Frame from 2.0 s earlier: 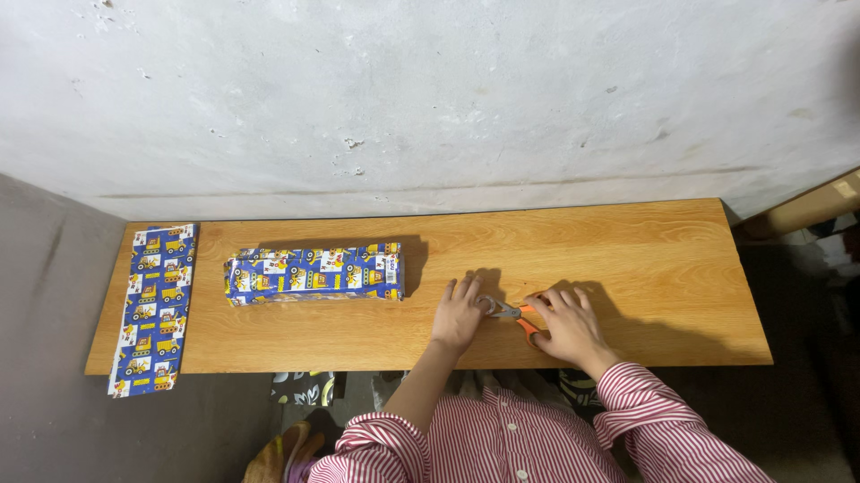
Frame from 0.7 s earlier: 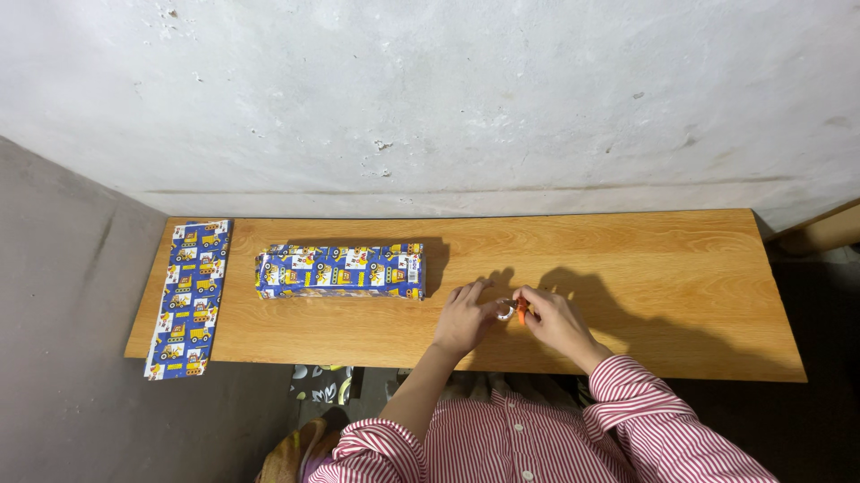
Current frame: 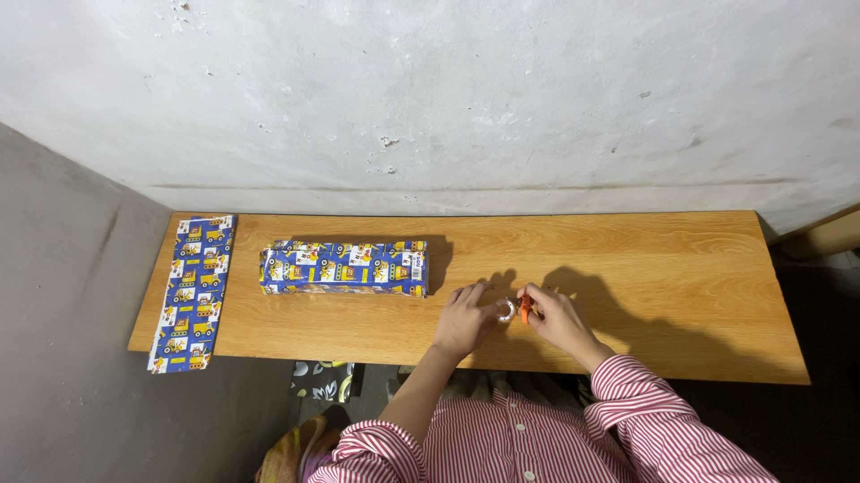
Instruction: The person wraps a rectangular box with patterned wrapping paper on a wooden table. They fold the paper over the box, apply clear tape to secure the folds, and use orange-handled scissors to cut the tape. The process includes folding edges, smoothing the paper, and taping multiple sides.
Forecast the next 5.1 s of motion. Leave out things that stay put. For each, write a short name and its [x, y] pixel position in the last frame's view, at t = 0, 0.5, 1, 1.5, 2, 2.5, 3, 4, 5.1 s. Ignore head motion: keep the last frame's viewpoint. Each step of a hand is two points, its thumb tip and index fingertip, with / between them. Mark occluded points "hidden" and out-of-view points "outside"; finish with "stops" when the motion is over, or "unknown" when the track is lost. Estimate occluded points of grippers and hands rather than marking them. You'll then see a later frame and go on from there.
orange-handled scissors: [525, 310] [522, 311] [524, 311] [520, 315] [519, 313] [518, 311] [503, 315] [542, 324] [529, 329]
small roll of clear tape: [505, 310] [500, 313] [492, 314] [500, 314] [501, 314] [499, 318] [490, 321] [493, 323] [495, 332]
left hand: [492, 322]/[497, 312] [489, 325]/[500, 309] [480, 327]/[490, 313] [490, 328]/[499, 313] [491, 328]/[502, 312] [499, 330]/[491, 318] [500, 334]/[491, 310] [492, 336]/[510, 303] [494, 345]/[519, 316]
right hand: [526, 314]/[520, 297] [521, 317]/[517, 298] [523, 316]/[520, 299] [517, 317]/[514, 302] [519, 317]/[515, 303] [521, 313]/[516, 298] [511, 313]/[500, 304] [547, 359]/[549, 311] [543, 355]/[536, 323]

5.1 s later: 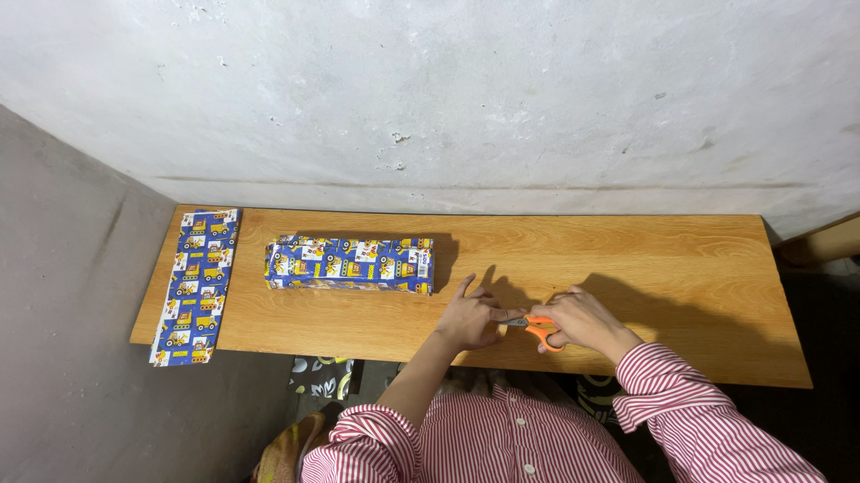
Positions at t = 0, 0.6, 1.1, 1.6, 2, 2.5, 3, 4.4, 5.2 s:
small roll of clear tape: [500, 327] [499, 327] [498, 323] [501, 324] [495, 314] [495, 310] stops
left hand: [498, 341]/[524, 312] [495, 341]/[523, 308] [495, 332]/[496, 317] [499, 337]/[503, 312] [495, 314]/[501, 290] [492, 328]/[495, 280] [482, 327]/[479, 271] [323, 295]/[316, 263] [322, 295]/[319, 266]
right hand: [547, 350]/[541, 319] [555, 355]/[546, 310] [512, 317]/[511, 306] [514, 312]/[516, 305] [531, 294]/[533, 291] [526, 301]/[524, 290] [511, 295]/[506, 275] [336, 272]/[336, 259] [333, 252]/[339, 246]

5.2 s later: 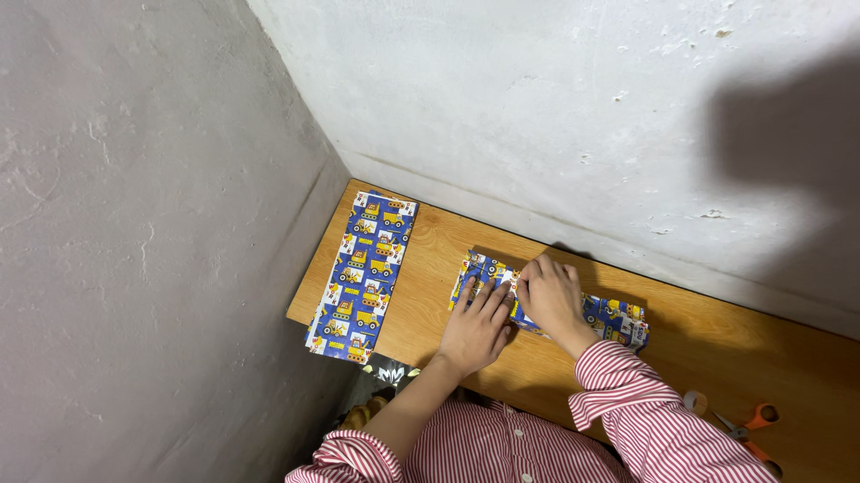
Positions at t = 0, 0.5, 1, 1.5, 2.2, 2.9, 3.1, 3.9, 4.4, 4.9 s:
box wrapped in blue truck-patterned paper: [548, 303] [549, 304] [542, 310] [544, 309] [539, 306] [546, 348] [549, 360] [556, 372] [559, 375] [559, 380]
left hand: [507, 329]/[508, 295] [515, 332]/[509, 295] [559, 349]/[577, 312] [600, 357]/[632, 323] [562, 344]/[588, 277] [562, 355]/[542, 295] [562, 368]/[542, 310] [522, 293]/[544, 253] [550, 285]/[547, 273] [554, 307]/[534, 287]
right hand: [520, 283]/[526, 277] [554, 274]/[558, 248] [644, 355]/[656, 330] [638, 350]/[649, 325] [592, 344]/[603, 315] [563, 354]/[573, 322] [570, 357]/[581, 326] [591, 293]/[572, 258] [578, 286]/[561, 262] [583, 302]/[566, 290]

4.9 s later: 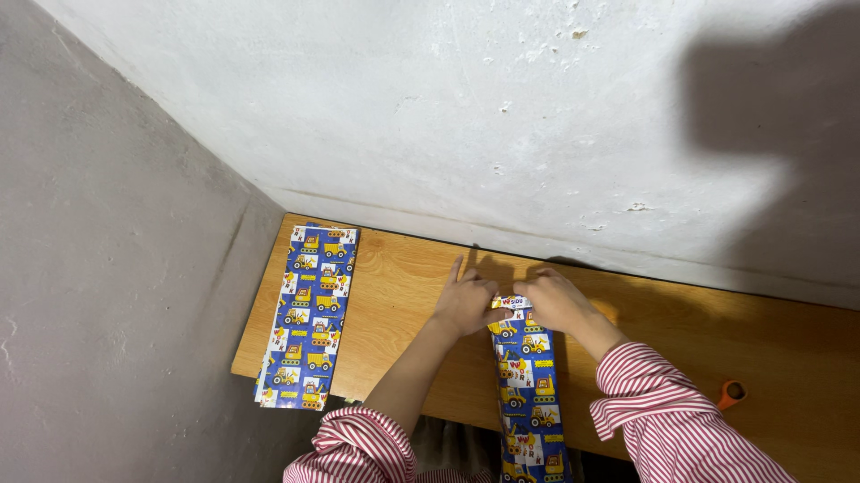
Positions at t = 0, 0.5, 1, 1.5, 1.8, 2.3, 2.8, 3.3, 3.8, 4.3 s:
left hand: [510, 318]/[489, 300] [500, 305]/[494, 285] [522, 359]/[517, 317] [521, 362]/[515, 327] [523, 361]/[511, 337] [522, 362]/[500, 342] [521, 359]/[510, 338] [538, 361]/[533, 329] stops
right hand: [539, 307]/[521, 298] [547, 303]/[522, 274] [539, 357]/[535, 321] [534, 369]/[526, 331] [532, 359]/[525, 335] [517, 339]/[523, 347] [559, 312]/[534, 299] [545, 312]/[514, 294] [541, 299]/[516, 297] [557, 326]/[538, 324]

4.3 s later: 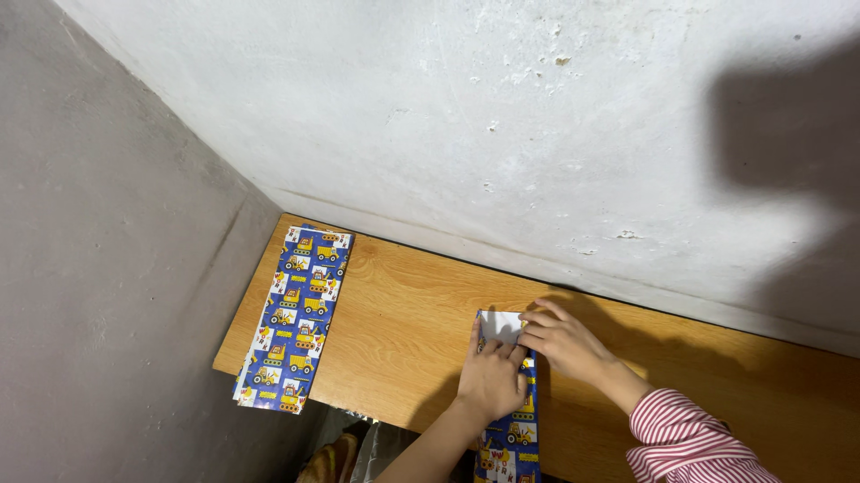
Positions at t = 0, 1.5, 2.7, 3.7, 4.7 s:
left hand: [518, 374]/[513, 347] [504, 374]/[496, 350] [511, 392]/[495, 354] [512, 392]/[502, 357] [512, 391]/[494, 358]
right hand: [541, 344]/[522, 340] [525, 361]/[508, 345] [508, 348]/[515, 354] [540, 330]/[540, 332] [500, 362]/[519, 367]

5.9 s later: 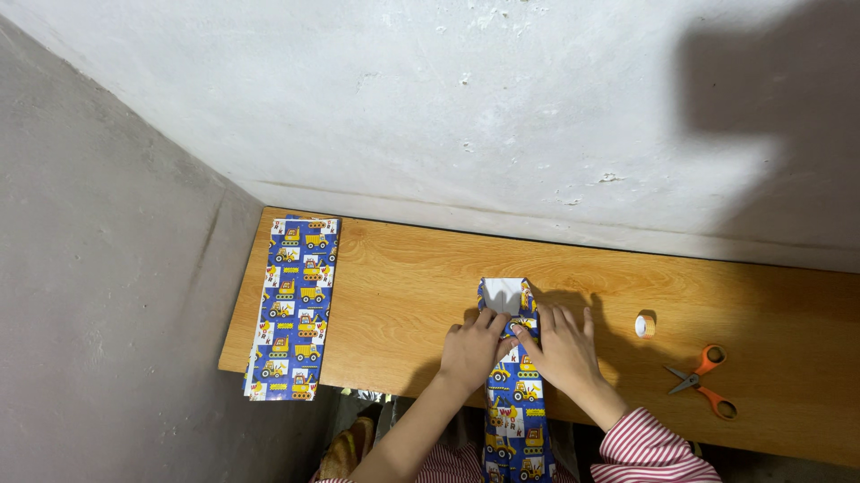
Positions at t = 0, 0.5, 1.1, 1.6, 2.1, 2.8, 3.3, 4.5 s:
left hand: [515, 343]/[504, 320] [519, 347]/[513, 314] [547, 357]/[525, 317] [550, 364]/[531, 322] [551, 367]/[521, 302] [531, 355]/[494, 300] [527, 352]/[492, 315] [534, 352]/[505, 318]
right hand: [519, 328]/[544, 304] [537, 319]/[531, 293] [550, 318]/[527, 305] [560, 339]/[550, 310] [556, 336]/[533, 311] [522, 337]/[527, 331] [515, 322]/[516, 326] [509, 307]/[505, 303]

